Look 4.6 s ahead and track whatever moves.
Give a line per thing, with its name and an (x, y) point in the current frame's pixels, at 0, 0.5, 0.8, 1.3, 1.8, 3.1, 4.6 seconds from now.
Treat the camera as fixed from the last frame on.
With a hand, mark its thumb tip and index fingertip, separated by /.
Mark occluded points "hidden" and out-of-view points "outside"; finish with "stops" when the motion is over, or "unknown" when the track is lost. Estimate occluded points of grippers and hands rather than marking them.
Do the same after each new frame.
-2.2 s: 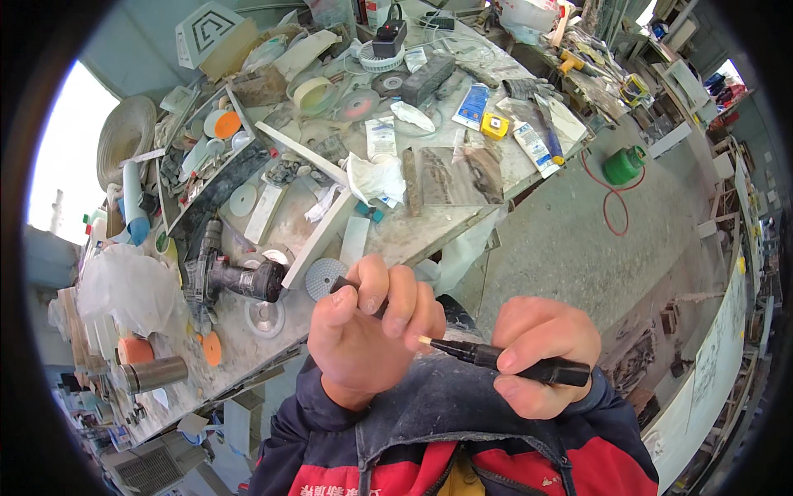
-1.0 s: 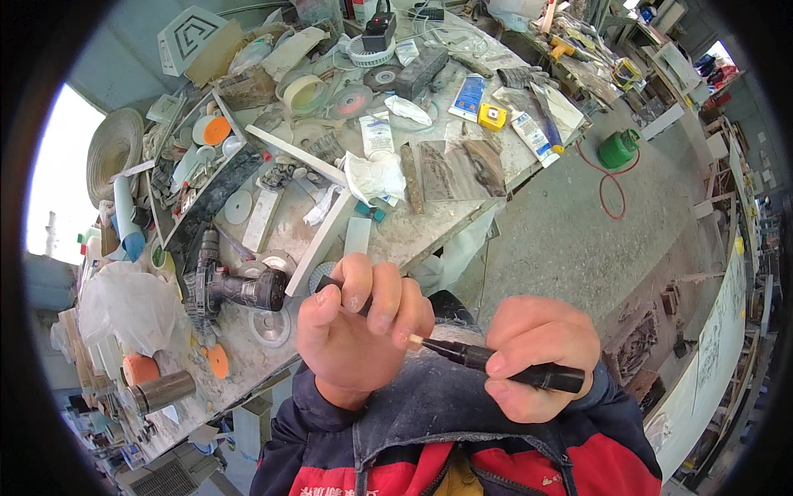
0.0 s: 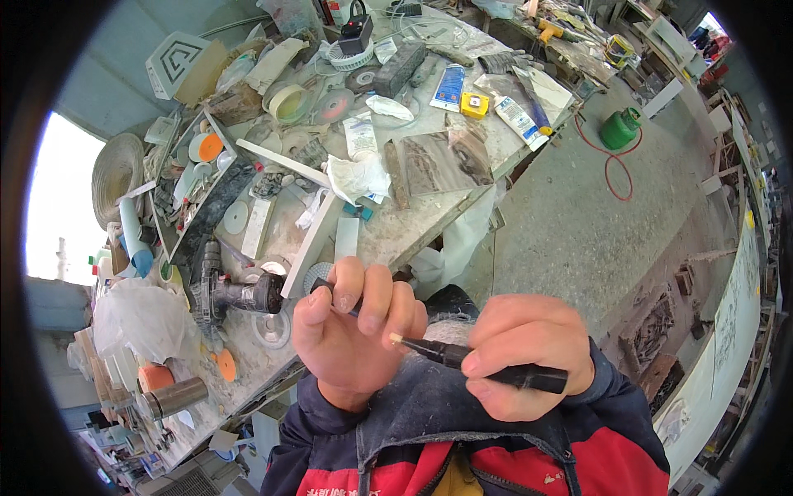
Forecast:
black marker pen: (483, 363) (493, 361) (496, 350) (452, 349) (446, 333) (439, 330) (465, 373)
black marker cap: (336, 294) (332, 293) (334, 295) (331, 299) (330, 290) (322, 282) (298, 295)
left hand: (314, 287)/(340, 312) (311, 287)/(339, 310) (315, 291)/(344, 312) (315, 301)/(348, 320) (312, 294)/(345, 310) (304, 285)/(337, 300) (279, 295)/(311, 311)
right hand: (472, 379)/(470, 364) (481, 377)/(477, 363) (482, 373)/(478, 353) (445, 362)/(434, 342) (442, 354)/(429, 332) (437, 355)/(416, 349) (469, 391)/(448, 391)

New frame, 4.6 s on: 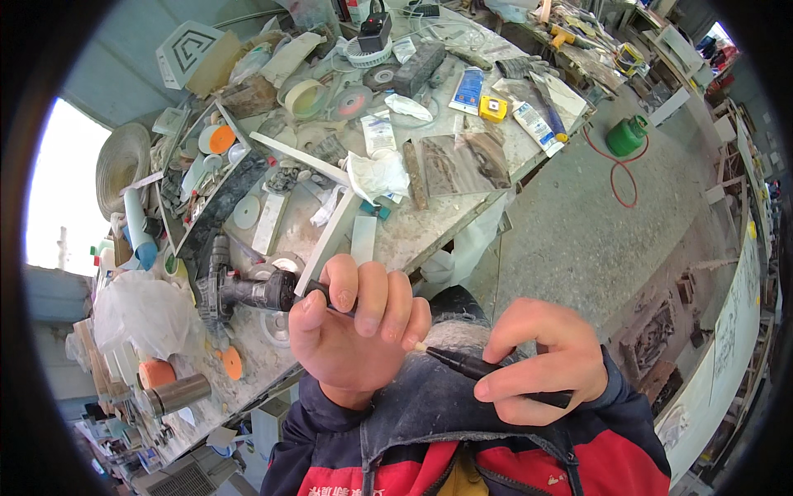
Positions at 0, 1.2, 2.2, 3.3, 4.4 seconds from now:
black marker cap: (327, 295) (323, 301) (312, 316) (326, 331) (331, 338)
left hand: (307, 295)/(341, 312) (301, 302)/(336, 319) (296, 320)/(332, 331) (311, 338)/(347, 343) (322, 343)/(353, 348)
right hand: (495, 391)/(480, 392) (487, 386)/(486, 364) (473, 386)/(484, 357) (478, 392)/(488, 362) (476, 392)/(486, 365)

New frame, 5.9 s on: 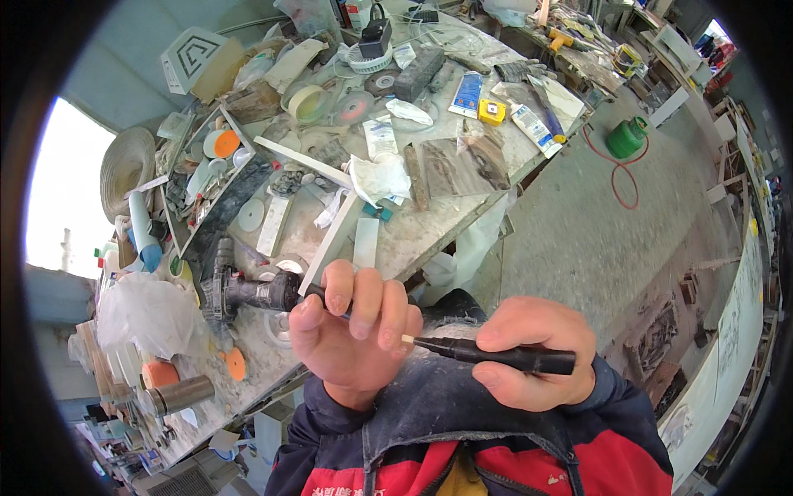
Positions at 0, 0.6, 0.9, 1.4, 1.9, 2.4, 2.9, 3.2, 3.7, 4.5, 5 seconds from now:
black marker pen: (492, 355) (523, 336) (506, 334) (487, 315) (469, 321) (469, 327) (479, 330) (483, 328) (487, 301) (436, 287) (306, 214)
black marker cap: (323, 295) (346, 314) (359, 308) (356, 297) (349, 285) (349, 290) (354, 300) (357, 299) (402, 291) (314, 220) (279, 190)
left hand: (304, 297)/(336, 313) (371, 321)/(382, 313) (388, 310)/(402, 302) (387, 294)/(404, 280) (379, 281)/(399, 267) (378, 287)/(398, 272) (388, 296)/(401, 281) (390, 293)/(402, 279) (421, 282)/(421, 258) (395, 290)/(397, 245) (249, 339)/(235, 325)
right hand: (469, 375)/(478, 342) (515, 365)/(531, 323) (493, 363)/(503, 320) (467, 346)/(479, 301) (458, 348)/(460, 309) (459, 350)/(461, 315) (461, 354)/(468, 318) (465, 353)/(472, 320) (479, 327)/(493, 287) (431, 299)/(429, 275) (314, 218)/(310, 205)

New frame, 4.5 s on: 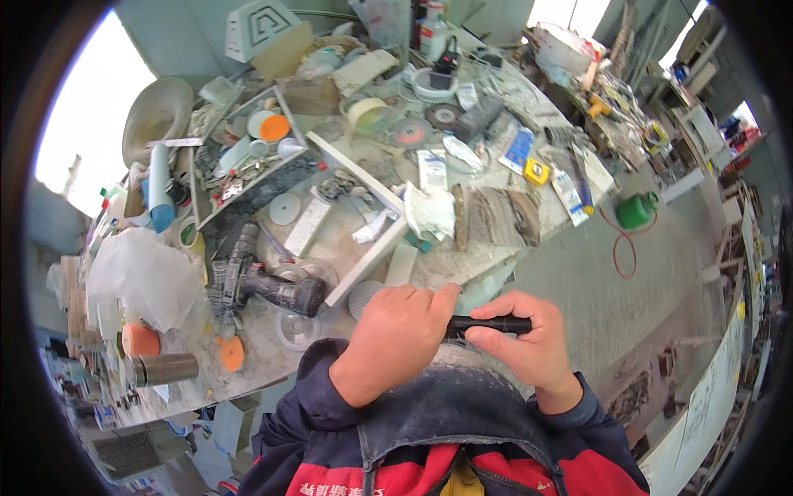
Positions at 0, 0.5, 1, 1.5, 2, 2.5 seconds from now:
black marker pen: (477, 326) (356, 227) (278, 147) hidden hidden hidden
black marker cap: (369, 237) (333, 196) (266, 160) hidden hidden hidden
left hand: (434, 321)/(448, 281) (266, 336)/(253, 319) (244, 349)/(242, 339) (287, 291)/(296, 280) (594, 393)/(610, 374) (641, 396)/(651, 387)
right hand: (473, 336)/(475, 315) (365, 234)/(362, 219) (274, 156)/(278, 143) (406, 494)/(365, 459) unknown

